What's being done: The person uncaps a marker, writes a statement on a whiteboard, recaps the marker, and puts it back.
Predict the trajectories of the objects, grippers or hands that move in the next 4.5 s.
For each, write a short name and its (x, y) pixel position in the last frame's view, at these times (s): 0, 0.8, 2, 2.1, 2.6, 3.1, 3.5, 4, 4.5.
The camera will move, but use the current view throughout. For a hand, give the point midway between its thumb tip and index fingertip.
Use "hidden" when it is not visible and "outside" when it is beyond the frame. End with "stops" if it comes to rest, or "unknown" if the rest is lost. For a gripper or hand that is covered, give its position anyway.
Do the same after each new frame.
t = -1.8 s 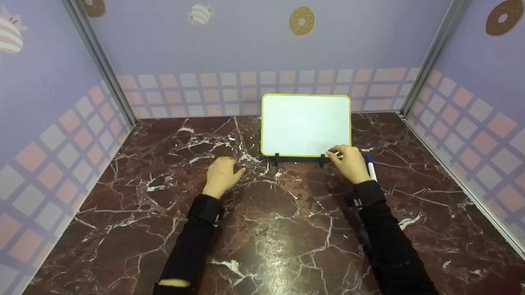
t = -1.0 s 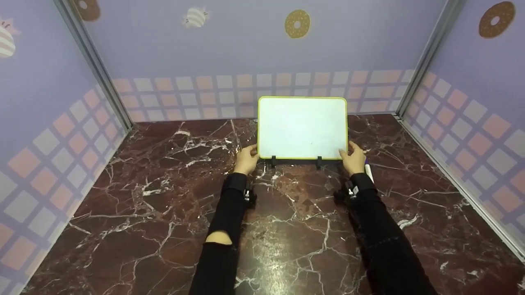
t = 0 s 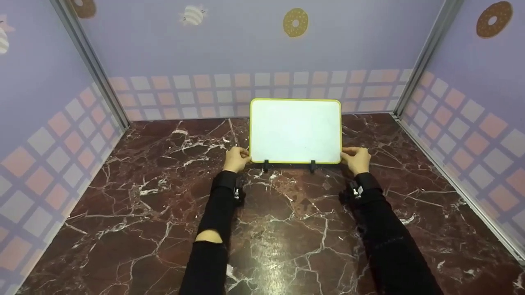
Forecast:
yellow-framed whiteboard on stand: (296, 131) (282, 141) (272, 151) stops
white marker with blue end: (367, 171) (367, 171) (367, 171) (367, 171) (367, 171) (366, 171) (366, 172) (365, 168) (347, 143)
blue marker cap: (363, 160) (363, 160) (363, 160) (363, 160) (363, 160) (363, 160) (363, 160) (359, 157) (340, 129)
left hand: (247, 153) (233, 168) (221, 180) (221, 180) (217, 175) (203, 152) unknown
right hand: (338, 148) (327, 158) (320, 168) (319, 168) (327, 165) (356, 163) (364, 171) (366, 169) (349, 149)

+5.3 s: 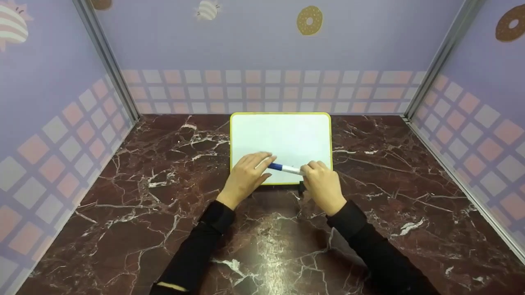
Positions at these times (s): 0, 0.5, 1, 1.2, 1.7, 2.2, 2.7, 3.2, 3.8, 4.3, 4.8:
blue marker cap: (276, 166) (272, 173) (271, 172) (272, 172) (267, 169) (243, 154) (209, 153) (203, 172) (194, 177) (185, 182) (185, 182)
left hand: (270, 162) (270, 169) (270, 170) (271, 169) (265, 165) (242, 150) (207, 150) (196, 169) (199, 170) (227, 146) (268, 167)

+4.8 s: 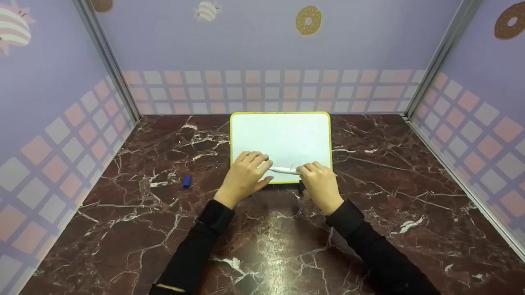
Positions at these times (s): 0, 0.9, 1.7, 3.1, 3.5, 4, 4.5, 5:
white marker with blue end: (290, 171) (287, 174) (290, 167) (267, 148) (267, 153) (267, 152) (271, 152) (270, 148)
left hand: (268, 166) (272, 170) (271, 166) (230, 153) stops
right hand: (297, 168) (289, 169) (286, 163) (257, 142) (259, 148) (259, 147) (264, 146) (264, 144)

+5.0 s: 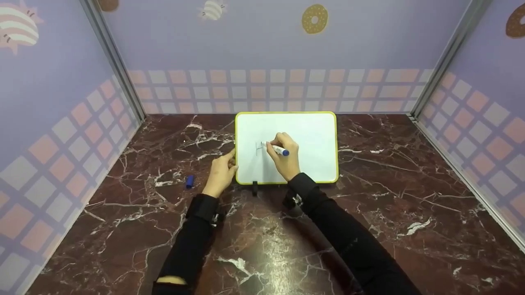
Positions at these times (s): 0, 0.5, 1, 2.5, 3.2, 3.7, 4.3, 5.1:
white marker with blue end: (276, 148) (276, 156) (281, 153) (289, 147) (290, 154) (296, 148) (296, 153) (301, 151)
right hand: (269, 144) (272, 150) (275, 148) (281, 140) (284, 148) (288, 143) (289, 148) (295, 146)

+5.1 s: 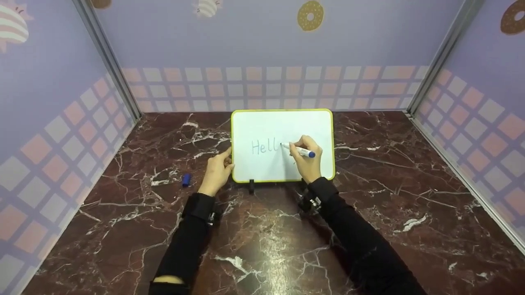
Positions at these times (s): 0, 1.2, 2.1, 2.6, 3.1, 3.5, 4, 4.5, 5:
white marker with blue end: (298, 149) (311, 147) (313, 148) (316, 145) (321, 146) (320, 147) (327, 146) (329, 149) (331, 145)
right hand: (291, 144) (306, 142) (309, 143) (312, 140) (317, 142) (315, 142) (322, 141) (324, 144) (327, 139)

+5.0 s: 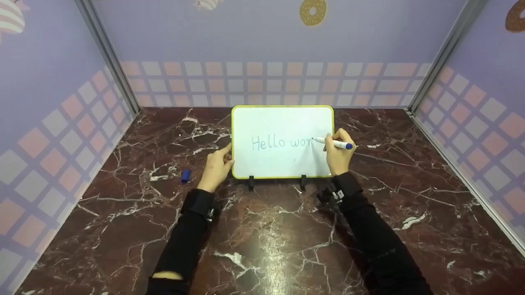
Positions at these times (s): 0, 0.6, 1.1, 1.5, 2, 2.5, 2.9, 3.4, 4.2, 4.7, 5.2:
white marker with blue end: (332, 143) (333, 137) (334, 145) (341, 144) (340, 144) (340, 137) (340, 144) (345, 143) (345, 141) (345, 143) (356, 141)
right hand: (328, 136) (327, 132) (331, 140) (337, 137) (337, 139) (335, 131) (337, 139) (341, 137) (341, 136) (343, 138) (351, 135)

